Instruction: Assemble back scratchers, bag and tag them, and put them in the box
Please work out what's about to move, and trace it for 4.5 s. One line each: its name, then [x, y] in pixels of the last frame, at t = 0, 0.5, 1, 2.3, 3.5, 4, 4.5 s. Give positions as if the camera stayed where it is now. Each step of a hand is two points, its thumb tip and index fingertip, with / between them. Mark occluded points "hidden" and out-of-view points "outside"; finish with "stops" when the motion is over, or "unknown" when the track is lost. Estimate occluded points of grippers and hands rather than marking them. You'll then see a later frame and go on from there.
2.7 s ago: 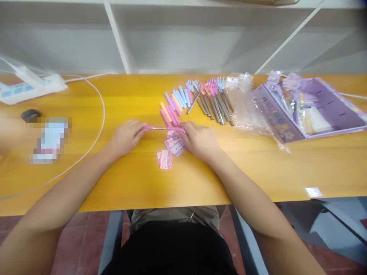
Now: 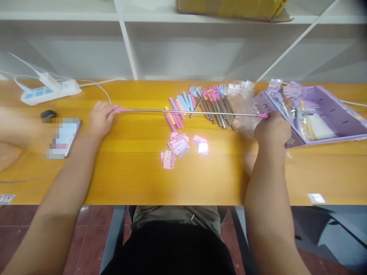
pink telescopic back scratcher: [188, 113] [193, 112] [188, 114] [155, 119] [157, 122] [156, 121] [161, 130]
left hand: [120, 111]/[122, 110] [121, 110]/[121, 109] [135, 117]/[137, 116] [147, 124]/[147, 133] [147, 125]/[148, 135] [148, 125]/[150, 131] [162, 143]/[169, 149]
right hand: [264, 123]/[262, 117] [272, 124]/[270, 113] [250, 117]/[247, 110] [269, 120]/[271, 120] [263, 122]/[265, 122] [288, 103]/[301, 99] [189, 124]/[189, 126]

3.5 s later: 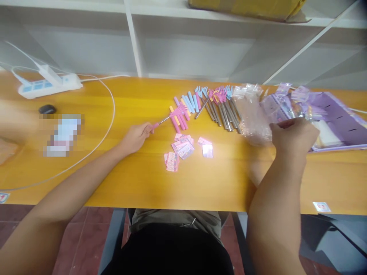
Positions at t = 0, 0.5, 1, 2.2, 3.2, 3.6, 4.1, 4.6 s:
pink telescopic back scratcher: [162, 121] [161, 121] [167, 131] [202, 128] [187, 142] [185, 143] [184, 144] [181, 148]
clear plastic bag: hidden hidden [190, 123] [161, 142] [128, 125] [139, 126] [143, 129] [144, 132]
left hand: [151, 125]/[152, 135] [152, 125]/[154, 131] [168, 145]/[174, 151] [152, 135]/[149, 145] [157, 129]/[153, 127] [157, 130]/[156, 130] [159, 133]/[155, 133] [161, 137]/[159, 138]
right hand: [271, 127]/[274, 127] [301, 108]/[315, 105] [198, 126]/[197, 128] [196, 129]/[195, 138] [186, 145]/[180, 146] [187, 144]/[183, 150] [187, 145]/[184, 152] [182, 148]/[187, 159]

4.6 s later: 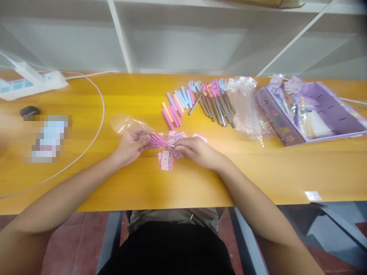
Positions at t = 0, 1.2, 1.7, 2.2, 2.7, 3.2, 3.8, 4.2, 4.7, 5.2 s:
pink telescopic back scratcher: [174, 146] [156, 146] [147, 142] [140, 135] [134, 139] [136, 136] [128, 145] [127, 145] [131, 154] [129, 159]
clear plastic bag: [134, 132] [130, 135] [122, 129] [122, 125] [114, 127] [124, 125] [113, 137] [107, 133] [128, 155] [126, 160]
left hand: [152, 136]/[151, 137] [155, 141]/[158, 144] [159, 146]/[162, 148] [150, 139]/[156, 142] [165, 158]/[167, 161] [164, 158]/[161, 165] [167, 165]/[164, 176] [166, 169]/[164, 182] [168, 175]/[165, 186] [165, 184]/[164, 197]
right hand: [175, 147]/[180, 157] [165, 152]/[168, 146] [162, 157]/[164, 145] [174, 159]/[175, 159] [164, 164]/[171, 154] [170, 163]/[163, 158] [168, 164]/[164, 163] [166, 168]/[165, 166] [165, 165]/[158, 164] [158, 172]/[156, 170]

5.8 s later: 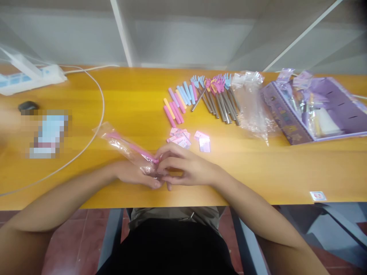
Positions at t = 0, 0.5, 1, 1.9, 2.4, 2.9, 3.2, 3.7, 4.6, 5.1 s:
pink telescopic back scratcher: [132, 147] [138, 145] [143, 130] [143, 130] [142, 133] [142, 135] [146, 134] [149, 138] [148, 154] [151, 166]
clear plastic bag: [128, 150] [137, 149] [142, 133] [138, 125] [134, 126] [135, 128] [140, 127] [144, 131] [147, 151] [151, 164]
left hand: [164, 190]/[170, 192] [156, 181]/[176, 177] [155, 140]/[160, 141] [165, 154]/[166, 152] [169, 165]/[165, 164] [169, 166]/[167, 155] [170, 168]/[166, 161] [168, 170]/[165, 161] [142, 115]/[138, 126] [148, 124]/[146, 129]
right hand: [164, 181]/[161, 176] [174, 164]/[174, 165] [167, 165]/[164, 163] [166, 162]/[164, 162] [164, 160]/[165, 151] [163, 160]/[176, 166] [162, 163]/[174, 170] [161, 168]/[163, 178] [165, 182]/[185, 181] [164, 153]/[159, 146]

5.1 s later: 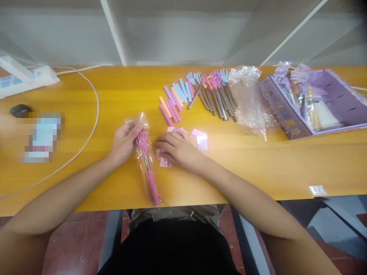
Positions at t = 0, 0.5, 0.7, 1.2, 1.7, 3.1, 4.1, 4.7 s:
pink telescopic back scratcher: [147, 167] [150, 168] [151, 171] [155, 181] [156, 183] [160, 196] stops
clear plastic bag: [147, 164] [150, 167] [151, 173] [155, 184] [156, 187] [160, 196] stops
pink paper tag: [165, 159] [166, 153] [166, 154] [166, 152] [165, 152] [174, 141] [174, 140] [170, 140]
left hand: [143, 124]/[141, 129] [146, 127]/[144, 125] [150, 132]/[143, 114] [158, 140]/[157, 133] [156, 137]/[157, 134] [160, 150]/[160, 133] [160, 150]/[164, 138] [161, 156]/[163, 141]
right hand: [160, 153]/[155, 146] [167, 163]/[166, 141] [167, 163]/[163, 143] [165, 160]/[165, 144] [164, 161]/[171, 154] [171, 141]/[171, 142] [177, 136]/[179, 138] [171, 138]/[174, 132]

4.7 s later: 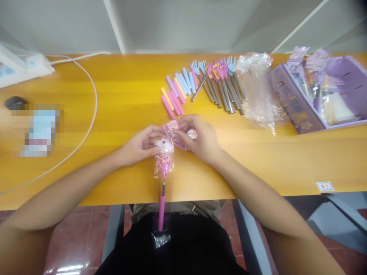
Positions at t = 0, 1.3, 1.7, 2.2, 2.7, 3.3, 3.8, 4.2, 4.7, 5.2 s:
pink paper tag: [173, 134] [166, 143] [165, 143] [165, 145] [165, 145] [165, 146] [165, 148] [166, 150] [168, 144] [166, 142]
left hand: [163, 151]/[165, 135] [155, 145]/[169, 134] [155, 146]/[168, 133] [155, 147]/[169, 132] [155, 146]/[169, 132] [159, 150]/[170, 132] [165, 157]/[173, 133] [165, 156]/[173, 128] [167, 156]/[171, 130] [165, 150]/[164, 145]
right hand: [174, 132]/[177, 126] [173, 137]/[167, 137] [175, 137]/[167, 137] [174, 139]/[167, 141] [174, 139]/[167, 140] [168, 143]/[170, 125] [171, 140]/[171, 135] [171, 141]/[169, 126] [175, 138]/[169, 136] [168, 148]/[169, 147]

